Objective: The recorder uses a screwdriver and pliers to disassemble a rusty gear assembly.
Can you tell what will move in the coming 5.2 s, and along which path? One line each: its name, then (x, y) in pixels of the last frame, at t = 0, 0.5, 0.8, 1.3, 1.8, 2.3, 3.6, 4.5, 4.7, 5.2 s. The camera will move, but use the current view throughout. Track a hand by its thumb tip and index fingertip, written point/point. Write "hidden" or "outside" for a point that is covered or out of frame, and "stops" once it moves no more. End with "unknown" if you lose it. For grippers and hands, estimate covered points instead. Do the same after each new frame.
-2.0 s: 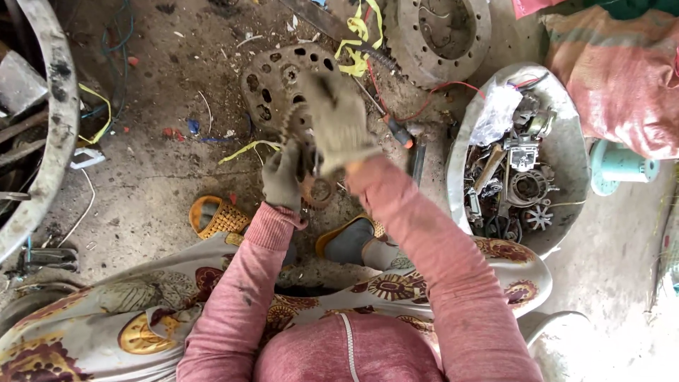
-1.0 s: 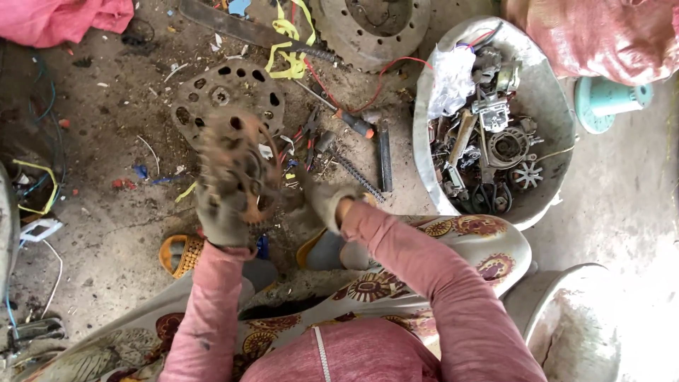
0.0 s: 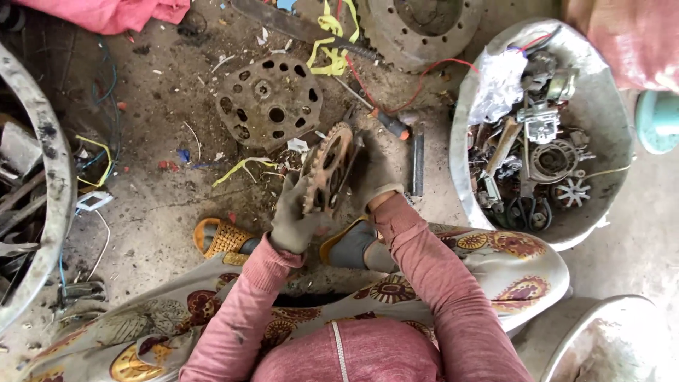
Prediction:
rusty toothed sprocket with hub: (329, 170) (326, 193) (308, 167) (214, 156) (261, 163) (307, 190) (233, 156) (276, 177) (241, 164) (248, 160)
slim metal wrench: (346, 176) (341, 181) (315, 184) (265, 190) (313, 168) hidden (296, 167) (285, 209) (268, 211) (294, 183)
left hand: (326, 214)/(324, 185) (310, 201)/(319, 197) (302, 195)/(311, 190) (202, 182)/(206, 157) (239, 190)/(232, 129) (302, 192)/(307, 184) (205, 180)/(210, 151) (265, 170)/(285, 162) (216, 163)/(229, 143) (221, 176)/(233, 153)
right hand: (367, 136)/(345, 138) (347, 131)/(339, 131) (282, 207)/(291, 206) (298, 229)/(299, 227) (346, 151)/(337, 148) (330, 156)/(335, 140) (332, 164)/(326, 161) (258, 272)/(258, 256) (264, 275)/(264, 263) (309, 189)/(306, 193)

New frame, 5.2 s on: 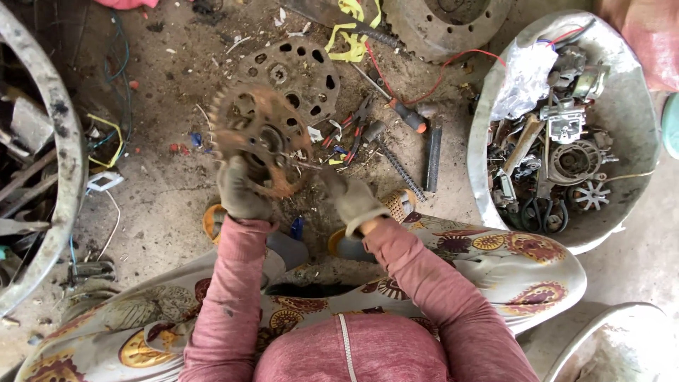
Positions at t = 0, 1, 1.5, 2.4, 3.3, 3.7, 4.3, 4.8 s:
rusty toothed sprocket with hub: (262, 140) (284, 161) (261, 140) (260, 154) (319, 181) (237, 141) (321, 178) (223, 146)
slim metal wrench: (308, 166) (298, 197) (306, 161) (291, 196) (291, 173) (291, 165) (334, 162) (276, 169)
left hand: (234, 155)/(247, 131) (277, 160)/(288, 141) (231, 162)/(239, 130) (230, 153)/(248, 131) (309, 176)/(315, 169) (211, 154)/(220, 125) (307, 173)/(311, 169) (196, 155)/(210, 136)
right hand: (323, 172)/(319, 177) (268, 266)/(274, 253) (328, 168)/(321, 176) (297, 225)/(299, 219) (357, 161)/(328, 137) (322, 177)/(322, 179) (382, 148)/(355, 114) (310, 188)/(307, 180)

